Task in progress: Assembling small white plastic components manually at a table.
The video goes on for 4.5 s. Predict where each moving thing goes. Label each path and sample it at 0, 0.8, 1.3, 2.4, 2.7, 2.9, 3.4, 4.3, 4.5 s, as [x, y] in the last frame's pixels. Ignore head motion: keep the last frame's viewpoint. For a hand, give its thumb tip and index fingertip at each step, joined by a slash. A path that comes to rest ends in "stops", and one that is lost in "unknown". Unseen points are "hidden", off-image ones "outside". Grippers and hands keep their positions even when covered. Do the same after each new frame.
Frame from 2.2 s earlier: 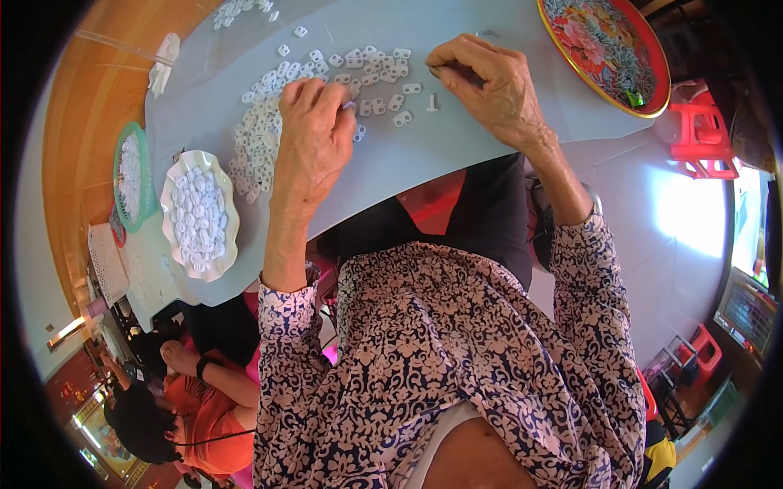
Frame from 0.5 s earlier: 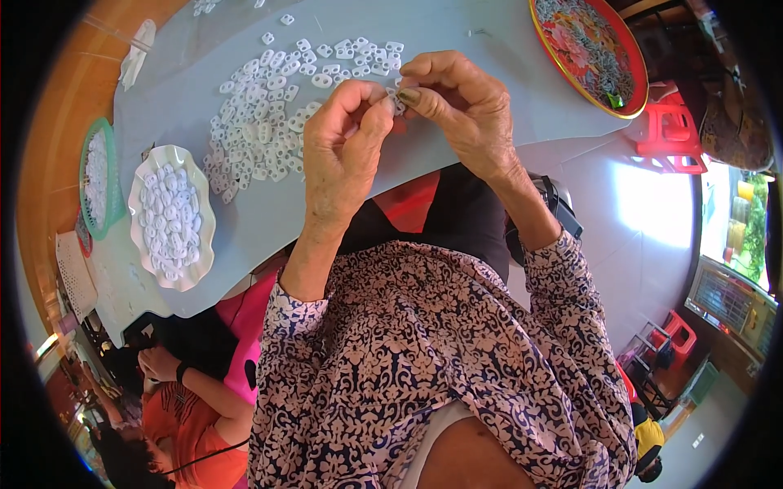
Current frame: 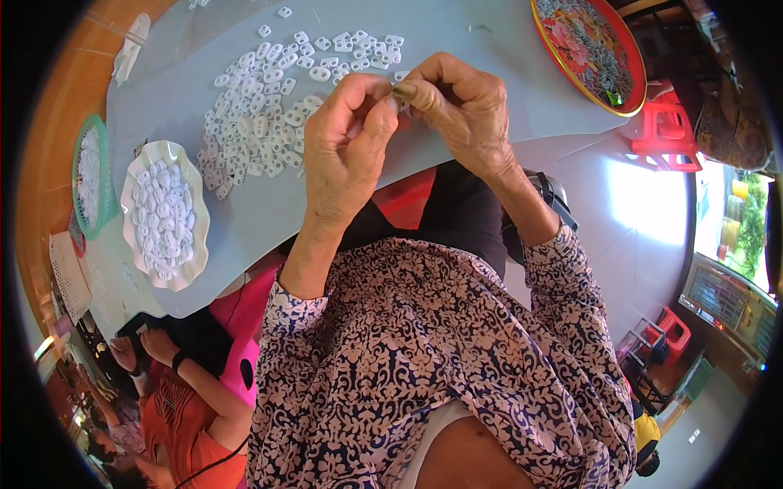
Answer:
white oval cord-lock shell: hidden hidden hidden hidden [326, 98] [350, 104] [373, 102] [369, 87] [369, 88]
small white plastic insert: [396, 98] [395, 100] [397, 99] [399, 98] [397, 96] [381, 101] [389, 96] stops
left hand: [393, 97]/[392, 97] [393, 107]/[392, 107] [392, 109]/[397, 103] [310, 114]/[311, 101] [318, 100]/[316, 83] [352, 99]/[346, 75] [377, 109]/[375, 108] [352, 87]/[368, 98] [355, 86]/[367, 97]
right hand: [400, 86]/[400, 87] [402, 88]/[404, 94] [403, 91]/[404, 95] [399, 105]/[397, 97] [400, 100]/[398, 92] [389, 99]/[385, 91] [392, 96]/[384, 91] [390, 108]/[386, 82] [388, 110]/[385, 80]

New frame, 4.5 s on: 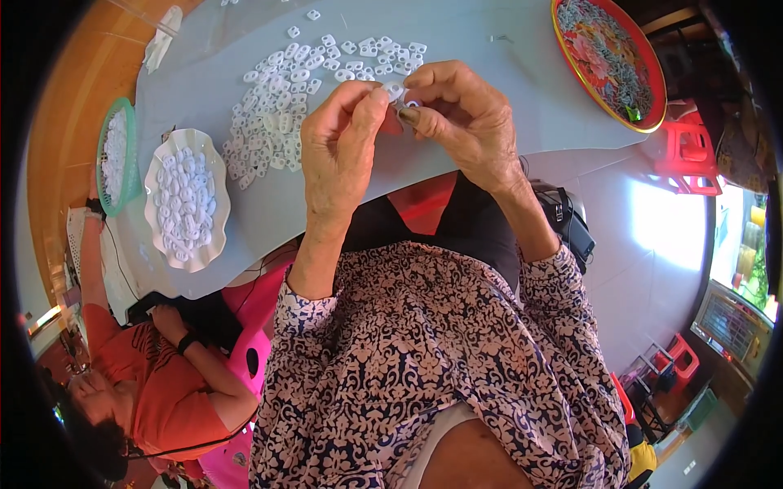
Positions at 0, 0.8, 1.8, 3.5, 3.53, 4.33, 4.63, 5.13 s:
white oval cord-lock shell: [393, 92] [401, 101] [403, 118] [409, 111] [408, 109] hidden hidden hidden
left hand: [379, 89]/[391, 101] [386, 101]/[387, 115] [387, 110]/[382, 130] [409, 122]/[400, 128] [409, 122]/[400, 127] [385, 145]/[391, 151] stops
right hand: [411, 114]/[409, 85] [410, 116]/[404, 90] [397, 140]/[399, 101] [418, 115]/[412, 107] [419, 114]/[413, 107] outside outside [355, 79]/[351, 72]

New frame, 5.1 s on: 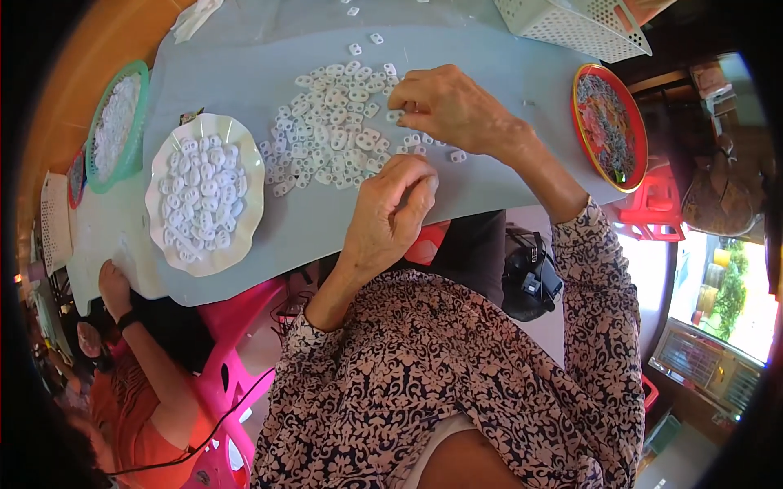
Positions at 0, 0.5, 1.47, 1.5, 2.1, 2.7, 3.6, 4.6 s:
white oval cord-lock shell: [394, 116] [394, 116] [398, 124] [400, 124] [405, 150] [413, 186] [420, 191] [423, 193]
left hand: [430, 183]/[430, 183] [430, 186]/[431, 184] [428, 185]/[428, 183] [428, 185]/[427, 183] [400, 152]/[398, 144] [408, 187]/[409, 178] [415, 192]/[413, 185] [417, 200]/[414, 187]
right hand: [403, 113]/[400, 104] [414, 101]/[410, 94] [402, 124]/[398, 116] [404, 126]/[398, 118] [409, 143]/[404, 130] [382, 107]/[379, 103] [376, 136]/[373, 129] [395, 117]/[381, 110]

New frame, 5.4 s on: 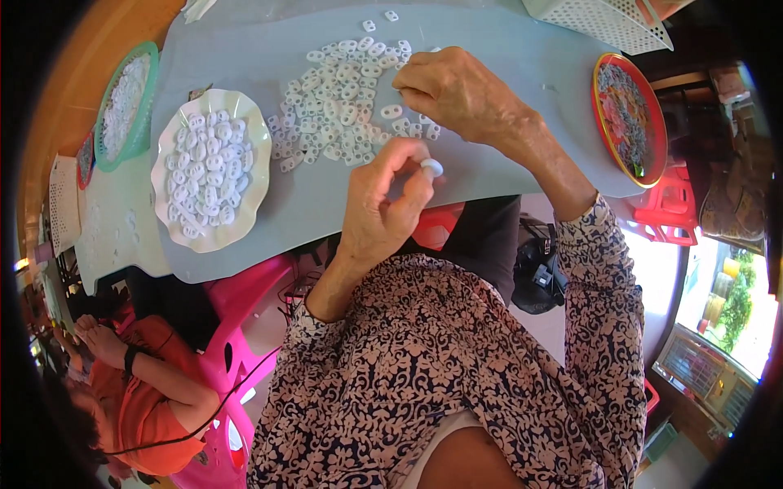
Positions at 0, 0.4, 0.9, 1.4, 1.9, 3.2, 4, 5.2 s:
white oval cord-lock shell: [432, 167] [418, 157] [424, 140] [421, 141] [434, 152] [428, 186] [435, 151] [432, 140]
left hand: [428, 170]/[426, 161] [410, 159]/[415, 147] [414, 146]/[418, 137] [417, 144]/[422, 143] [424, 156]/[422, 151] [419, 180]/[417, 182] [428, 143]/[428, 157] [426, 139]/[425, 153]
right hand: [411, 98]/[410, 89] [428, 105]/[422, 99] [433, 154]/[429, 133] [448, 152]/[447, 136] [451, 153]/[445, 140] [441, 201]/[431, 162] [442, 166]/[438, 138] [444, 135]/[433, 118]

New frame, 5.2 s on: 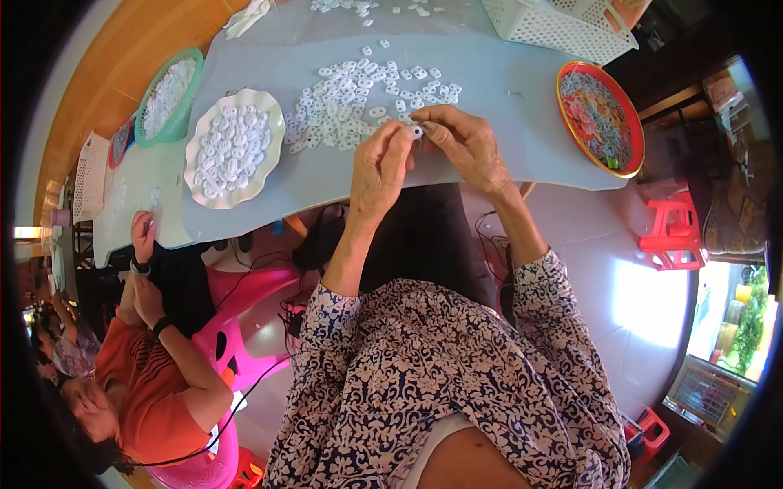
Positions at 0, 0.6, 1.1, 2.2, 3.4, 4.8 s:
white oval cord-lock shell: [415, 132] [407, 131] [420, 139] [423, 138] [426, 139] [387, 115]
left hand: [407, 126]/[409, 144] [398, 129]/[409, 140] [414, 137]/[414, 149] [417, 142]/[415, 147] [420, 142]/[419, 147] [378, 116]/[393, 134]
right hand: [425, 128]/[417, 117] [403, 79]/[393, 72] [380, 89]/[373, 89] [381, 87]/[382, 89] [392, 92]/[394, 89] [408, 123]/[407, 123]

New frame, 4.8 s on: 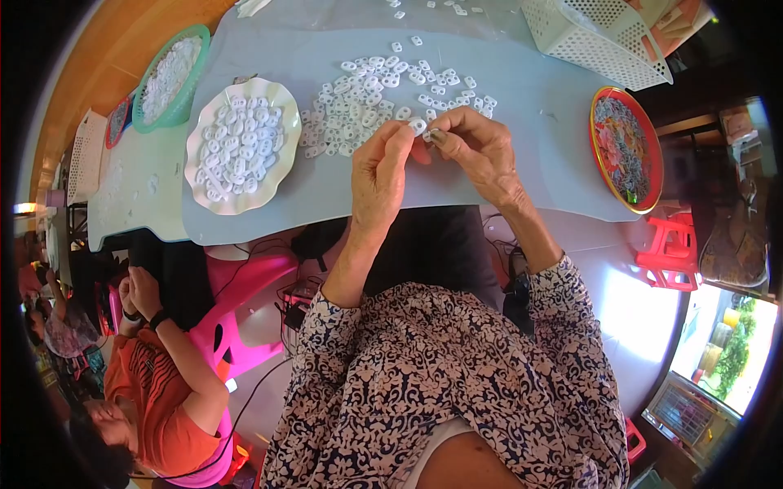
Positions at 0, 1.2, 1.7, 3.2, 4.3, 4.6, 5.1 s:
white oval cord-lock shell: [417, 126] [438, 128] hidden [431, 135] [418, 127] [423, 137] [403, 141]
small white plastic insert: [429, 136] hidden hidden [456, 134] [443, 136] [439, 135] [452, 124]
left hand: [407, 127]/[420, 146] [432, 135]/[427, 156] [435, 131]/[434, 145] [425, 148]/[420, 161] [408, 131]/[429, 147] [414, 139]/[429, 155] [396, 141]/[407, 157]
right hand: [437, 136]/[435, 134] [453, 131]/[454, 133] [459, 128]/[458, 131] [465, 132]/[461, 136] [450, 137]/[448, 139] [446, 131]/[440, 135] [461, 120]/[462, 118]

